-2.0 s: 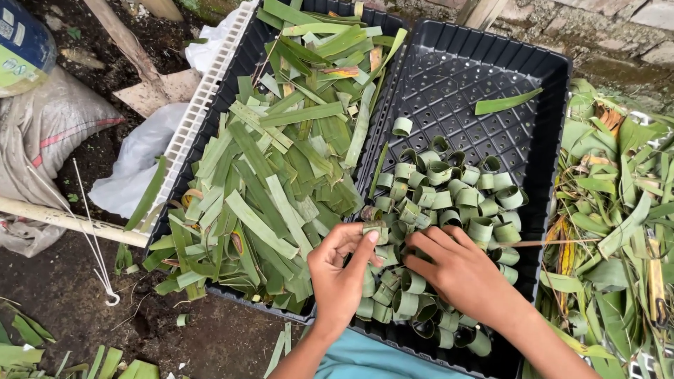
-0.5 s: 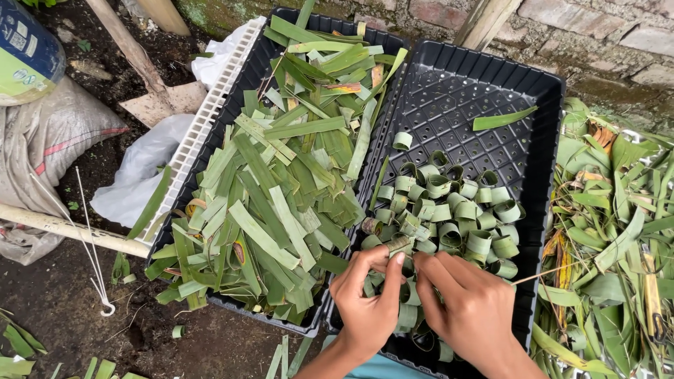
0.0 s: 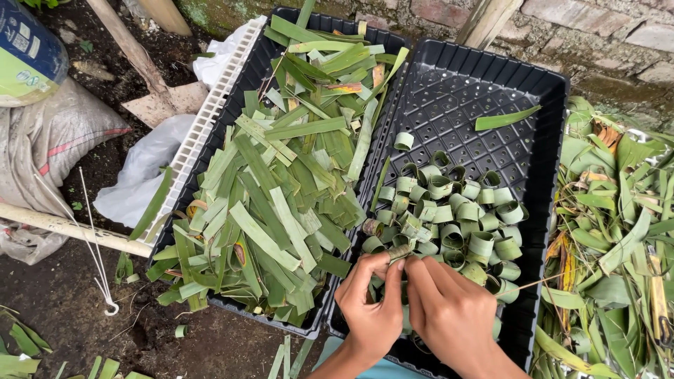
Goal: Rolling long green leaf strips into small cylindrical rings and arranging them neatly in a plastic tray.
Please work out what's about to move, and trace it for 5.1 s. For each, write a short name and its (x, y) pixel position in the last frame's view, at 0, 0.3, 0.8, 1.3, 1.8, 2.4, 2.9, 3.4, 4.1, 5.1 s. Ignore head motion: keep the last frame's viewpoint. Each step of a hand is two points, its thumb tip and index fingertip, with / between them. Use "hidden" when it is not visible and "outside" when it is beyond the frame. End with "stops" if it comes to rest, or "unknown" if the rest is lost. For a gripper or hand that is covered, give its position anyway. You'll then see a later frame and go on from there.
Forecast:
olive-brown leaf ring: (400, 252) (402, 259) (406, 276) (408, 268) (410, 266) (410, 270) (400, 253) (401, 253) (401, 247) (405, 249)
long thin wooden stick: (535, 283) (539, 269) (535, 278) (541, 271) (545, 268) (549, 262) (560, 272) (549, 252) (543, 249) (543, 249)
left hand: (396, 263)/(397, 259) (391, 263)/(402, 257) (400, 271)/(406, 277) (408, 277)/(410, 275) (414, 280)/(417, 273) (411, 278)/(418, 280) (405, 266)/(404, 272) (393, 256)/(396, 252) (357, 240)/(367, 223) (400, 263)/(392, 246)
right hand: (416, 267)/(413, 276) (425, 272)/(421, 274) (433, 284)/(423, 289) (427, 279)/(422, 282) (433, 277)/(424, 280) (422, 282)/(426, 286) (424, 272)/(443, 285) (433, 260)/(430, 255) (448, 267)/(436, 263) (436, 261)/(426, 249)

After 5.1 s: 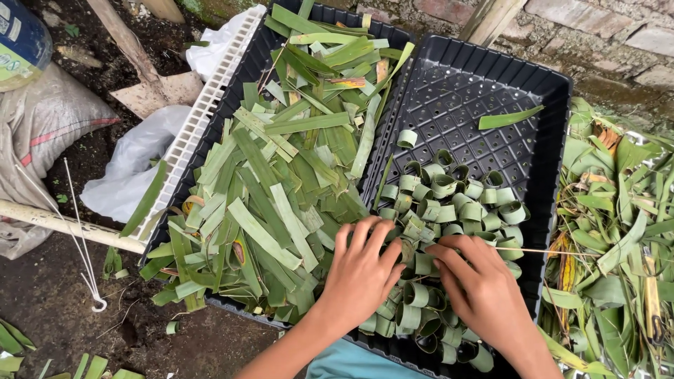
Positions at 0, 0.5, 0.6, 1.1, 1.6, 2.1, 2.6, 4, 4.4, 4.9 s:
olive-brown leaf ring: (406, 251) (399, 249) (400, 253) (419, 263) (416, 258) (417, 262) (434, 261) hidden hidden hidden
green leaf strip: hidden hidden hidden hidden hidden hidden hidden (294, 182) (315, 200) (345, 223)
left hand: (401, 264)/(394, 248) (399, 267)/(391, 238) (398, 270)/(395, 239) (416, 293)/(421, 242) (420, 271)/(402, 257) (421, 278)/(421, 269) (434, 277)/(430, 258) (294, 187)/(297, 183) (319, 201)/(321, 206) (339, 212)/(350, 208)
right hand: (439, 264)/(428, 252) (424, 264)/(418, 239) (418, 269)/(412, 240) (429, 254)/(429, 253) (429, 261)/(433, 265) (429, 260)/(432, 265) (448, 260)/(447, 263) (326, 171)/(330, 166) (323, 161)/(322, 156) (346, 209)/(350, 207)

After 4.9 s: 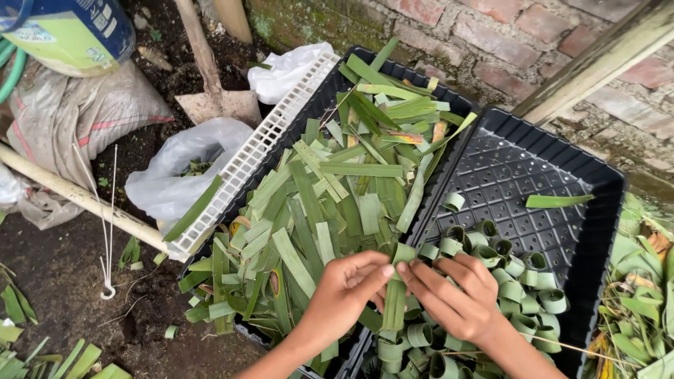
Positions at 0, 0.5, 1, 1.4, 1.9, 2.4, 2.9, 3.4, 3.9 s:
green leaf strip: (397, 284) (438, 308) (460, 335) (462, 339) (478, 341) (489, 340) (478, 343) (446, 331) (468, 343)
left hand: (394, 272)/(401, 267) (437, 307)/(442, 301) (451, 330)/(461, 314) (454, 328)/(464, 313) (472, 344)/(482, 330) (485, 365)/(483, 341) (483, 358)/(482, 353) (446, 328)/(447, 329) (469, 352)/(464, 347)
right hand: (403, 272)/(407, 271) (447, 310)/(450, 287) (459, 344)/(469, 333) outside/(471, 337) (472, 361)/(474, 353) (486, 352)/(484, 353) (479, 342)/(474, 352) (483, 368)/(473, 362) (482, 368)/(476, 363)

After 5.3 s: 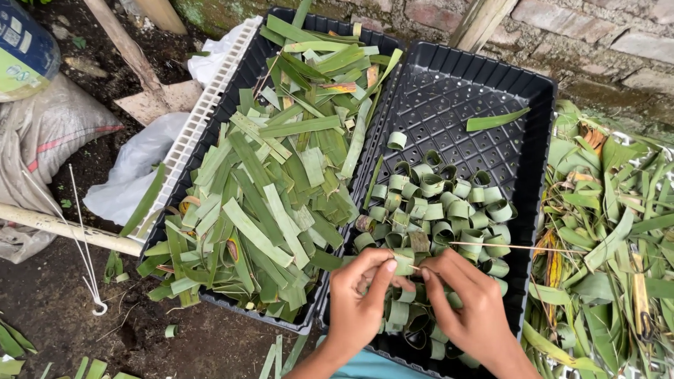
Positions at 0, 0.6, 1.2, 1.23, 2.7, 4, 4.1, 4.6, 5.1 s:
green leaf strip: (403, 262) (397, 279) (396, 273) (397, 274) (382, 244) hidden hidden hidden hidden
left hand: (395, 264)/(403, 267) (395, 274)/(397, 283) (395, 281)/(400, 277) (395, 280)/(401, 278) (381, 257)/(381, 241) (280, 232)/(284, 217) (269, 234)/(273, 216) (266, 224)/(265, 199) (260, 202)/(251, 180)
right hand: (426, 273)/(418, 276) (416, 287)/(411, 295) (409, 286)/(406, 289) (408, 286)/(407, 290) (438, 274)/(447, 278) (354, 229)/(362, 228) (328, 222)/(330, 219) (264, 179)/(265, 157) (276, 178)/(272, 183)

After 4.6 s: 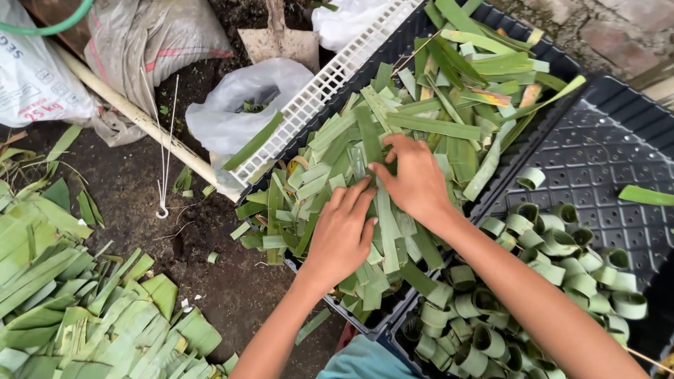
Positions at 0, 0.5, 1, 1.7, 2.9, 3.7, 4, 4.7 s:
broad green leaf strip: (433, 126) (433, 126) (423, 124) (446, 183) (558, 312) (536, 317) (559, 320) (584, 330)
long darker green leaf strip: (371, 142) (382, 157) (374, 171) (369, 178) stops
left hand: (370, 219)/(377, 192) (379, 197)/(375, 169) (371, 194)/(367, 177) (415, 202)/(424, 210) (535, 315)/(542, 307) (521, 301)/(548, 288) (545, 323)/(573, 303) (574, 346)/(577, 333)
right hand: (376, 168)/(385, 146) (397, 176)/(392, 179) (438, 140)/(443, 115) (458, 179)/(470, 149) (557, 320)/(567, 289) (522, 353)/(550, 314) (557, 338)/(556, 326) (572, 337)/(568, 349)

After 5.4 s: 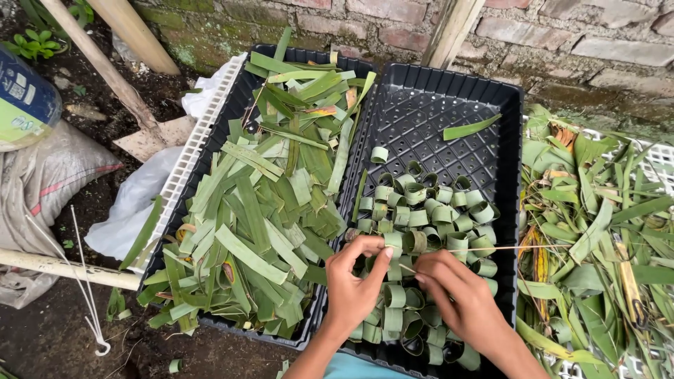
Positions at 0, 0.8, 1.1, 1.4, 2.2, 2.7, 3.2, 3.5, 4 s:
broad green leaf strip: (393, 243) (390, 248) (393, 251) (396, 252) (395, 278) (400, 271) (402, 274) (403, 267) (406, 278)
left hand: (390, 251)/(390, 248) (391, 260)/(390, 250) (395, 263)/(393, 257) (388, 258)/(395, 249) (389, 277)/(391, 272) (394, 267)/(398, 268) (399, 275)/(404, 272) (402, 285)/(404, 269) (402, 290)/(407, 282)
right hand: (420, 280)/(417, 277) (411, 269)/(407, 266) (404, 268)/(403, 267) (418, 271)/(407, 273) (417, 289)/(408, 295) (419, 283)/(407, 290) (419, 286)/(414, 292) (417, 281)/(411, 281) (414, 287)/(415, 295)

